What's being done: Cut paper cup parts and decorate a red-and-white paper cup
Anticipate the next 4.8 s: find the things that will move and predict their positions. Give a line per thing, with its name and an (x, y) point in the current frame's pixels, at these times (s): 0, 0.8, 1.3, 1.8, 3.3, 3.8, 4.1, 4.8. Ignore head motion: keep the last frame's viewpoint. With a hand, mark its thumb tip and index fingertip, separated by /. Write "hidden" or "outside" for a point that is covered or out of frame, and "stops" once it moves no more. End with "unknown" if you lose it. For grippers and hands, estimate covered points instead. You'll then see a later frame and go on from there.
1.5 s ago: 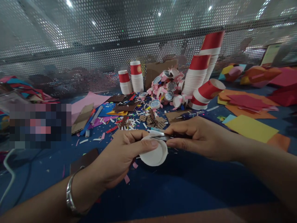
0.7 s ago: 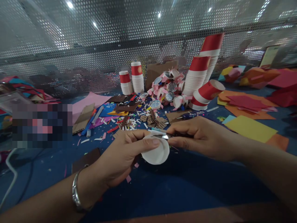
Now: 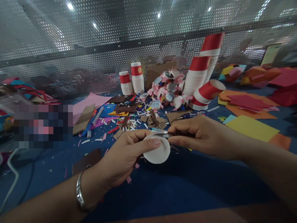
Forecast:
white paper cup base: (157, 149) (155, 153) (153, 154) (150, 149) (150, 129) (160, 137) (164, 147) (153, 130)
small metal thread snips: (173, 134) (172, 136) (173, 137) (169, 131) (170, 126) (176, 120) (171, 124) (173, 114)
left hand: (164, 140)/(164, 146) (166, 143)/(164, 148) (166, 145)/(161, 152) (162, 141)/(159, 146) (158, 128)/(147, 127) (168, 137)/(168, 143) (162, 125)/(171, 145) (161, 143)/(159, 118)
right hand: (167, 145)/(174, 147) (165, 147)/(175, 149) (166, 148)/(176, 150) (163, 136)/(175, 141) (157, 137)/(159, 135) (163, 132)/(168, 132) (164, 140)/(170, 138) (173, 110)/(176, 128)

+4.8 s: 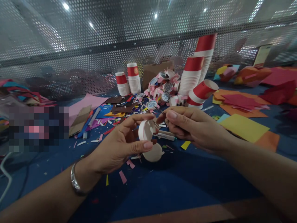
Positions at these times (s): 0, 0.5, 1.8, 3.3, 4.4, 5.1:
white paper cup base: (146, 131) (140, 125) (143, 130) (144, 131) (153, 151) (147, 136)
small metal thread snips: (166, 115) (158, 129) (161, 137) (160, 131) (163, 125) (160, 127)
left hand: (154, 143)/(153, 118) (150, 138)/(144, 116) (151, 141)/(148, 120) (148, 138)/(152, 121) (165, 148)/(161, 155) (154, 132)/(155, 134)
right hand: (165, 111)/(169, 128) (155, 133)/(162, 140) (153, 141)/(168, 148) (155, 134)/(171, 145) (155, 144)/(161, 142) (156, 129)/(162, 138)

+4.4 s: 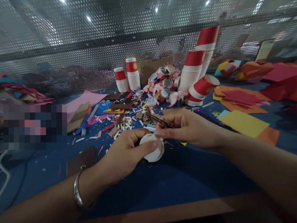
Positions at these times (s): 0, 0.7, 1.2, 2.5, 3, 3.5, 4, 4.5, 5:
white paper cup base: (152, 147) (146, 132) (148, 136) (145, 139) (144, 134) (149, 134) (151, 134) (151, 138) (144, 134)
small metal thread snips: (162, 121) (159, 122) (161, 127) (161, 128) (161, 118) (162, 121) (161, 120) (160, 120) (160, 124)
left hand: (164, 144)/(160, 151) (153, 128)/(154, 130) (156, 134)/(155, 138) (156, 137)/(154, 143) (152, 129)/(148, 132) (153, 125)/(147, 129) (153, 130)/(151, 129) (156, 141)/(154, 127) (149, 130)/(139, 124)
right hand: (154, 140)/(160, 138) (154, 125)/(161, 134) (153, 133)/(160, 136) (153, 133)/(167, 140) (156, 117)/(171, 129) (151, 131)/(162, 133) (152, 129)/(163, 132) (150, 131)/(164, 134) (148, 132)/(155, 135)

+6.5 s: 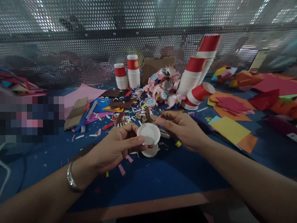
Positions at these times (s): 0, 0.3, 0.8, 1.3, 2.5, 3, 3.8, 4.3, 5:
white paper cup base: (148, 134) (146, 134) (139, 128) (140, 129) (138, 129) (142, 146) (144, 142) (142, 137) (142, 137)
small metal thread snips: (166, 117) (163, 121) (154, 132) (154, 135) (154, 135) (159, 131) (162, 130) (157, 131) (157, 132)
left hand: (149, 138)/(145, 134) (147, 137)/(141, 137) (146, 139)/(136, 138) (141, 139)/(138, 138) (143, 137)/(140, 132) (150, 144)/(148, 149) (150, 140)/(147, 149) (147, 136)/(145, 143) (150, 136)/(146, 146)
right hand: (156, 120)/(158, 126) (157, 118)/(158, 129) (149, 135)/(156, 142) (149, 136)/(159, 147) (149, 138)/(161, 147) (148, 140)/(157, 140) (149, 137)/(154, 138) (150, 138)/(155, 141) (150, 137)/(161, 143)

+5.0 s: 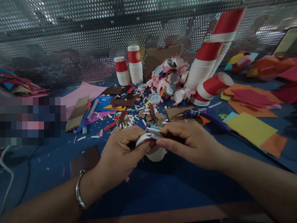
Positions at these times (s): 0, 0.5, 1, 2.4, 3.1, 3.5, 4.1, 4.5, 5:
white paper cup base: (146, 142) (146, 144) (146, 146) (138, 135) stops
white paper cup base: (156, 154) (156, 154) (156, 154) (156, 154) (156, 154) (156, 154) (140, 139) (136, 136) (136, 137)
small metal thread snips: (163, 134) (164, 135) (165, 136) (170, 135) (172, 137) (173, 132) (171, 129) stops
left hand: (155, 140)/(150, 152) (158, 142)/(152, 153) (159, 143)/(152, 151) (144, 130)/(142, 123) (146, 136)/(146, 128) (149, 141)/(141, 146) (132, 128)/(126, 133) (127, 129)/(122, 134) (131, 129)/(127, 134)
right hand: (156, 141)/(168, 147) (156, 142)/(169, 147) (156, 140)/(168, 147) (165, 138)/(178, 141) (169, 140)/(175, 139) (167, 136)/(176, 135) (167, 135)/(171, 132) (167, 135)/(174, 133) (166, 134)/(181, 137)

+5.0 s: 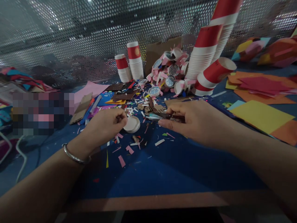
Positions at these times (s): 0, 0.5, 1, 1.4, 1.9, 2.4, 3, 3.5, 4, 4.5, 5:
white paper cup base: (130, 124) (142, 122) (144, 122) (143, 128) (145, 133) (133, 111) (137, 112) (137, 114) (137, 114) (136, 114) (139, 115)
small metal thread snips: (166, 116) (159, 113) (162, 112) (162, 116) (162, 117) (156, 114) (157, 121) (157, 121) (157, 122) (156, 122) (158, 117)
left hand: (128, 120)/(125, 124) (136, 117)/(134, 122) (150, 131)/(150, 120) (141, 136)/(142, 131) (144, 145)/(142, 136) (139, 125)/(132, 115) (141, 126)/(135, 116) (141, 128)/(137, 118) (142, 128)/(139, 118) (144, 127)/(137, 120) (140, 129)/(138, 123)
right hand: (160, 121)/(177, 124) (147, 121)/(160, 126) (149, 123)/(158, 125) (149, 129)/(156, 128) (150, 130)/(155, 129) (151, 120)/(154, 124) (148, 128)/(162, 135) (148, 128)/(168, 136) (147, 129)/(169, 138) (147, 130)/(168, 138) (150, 123)/(163, 136)

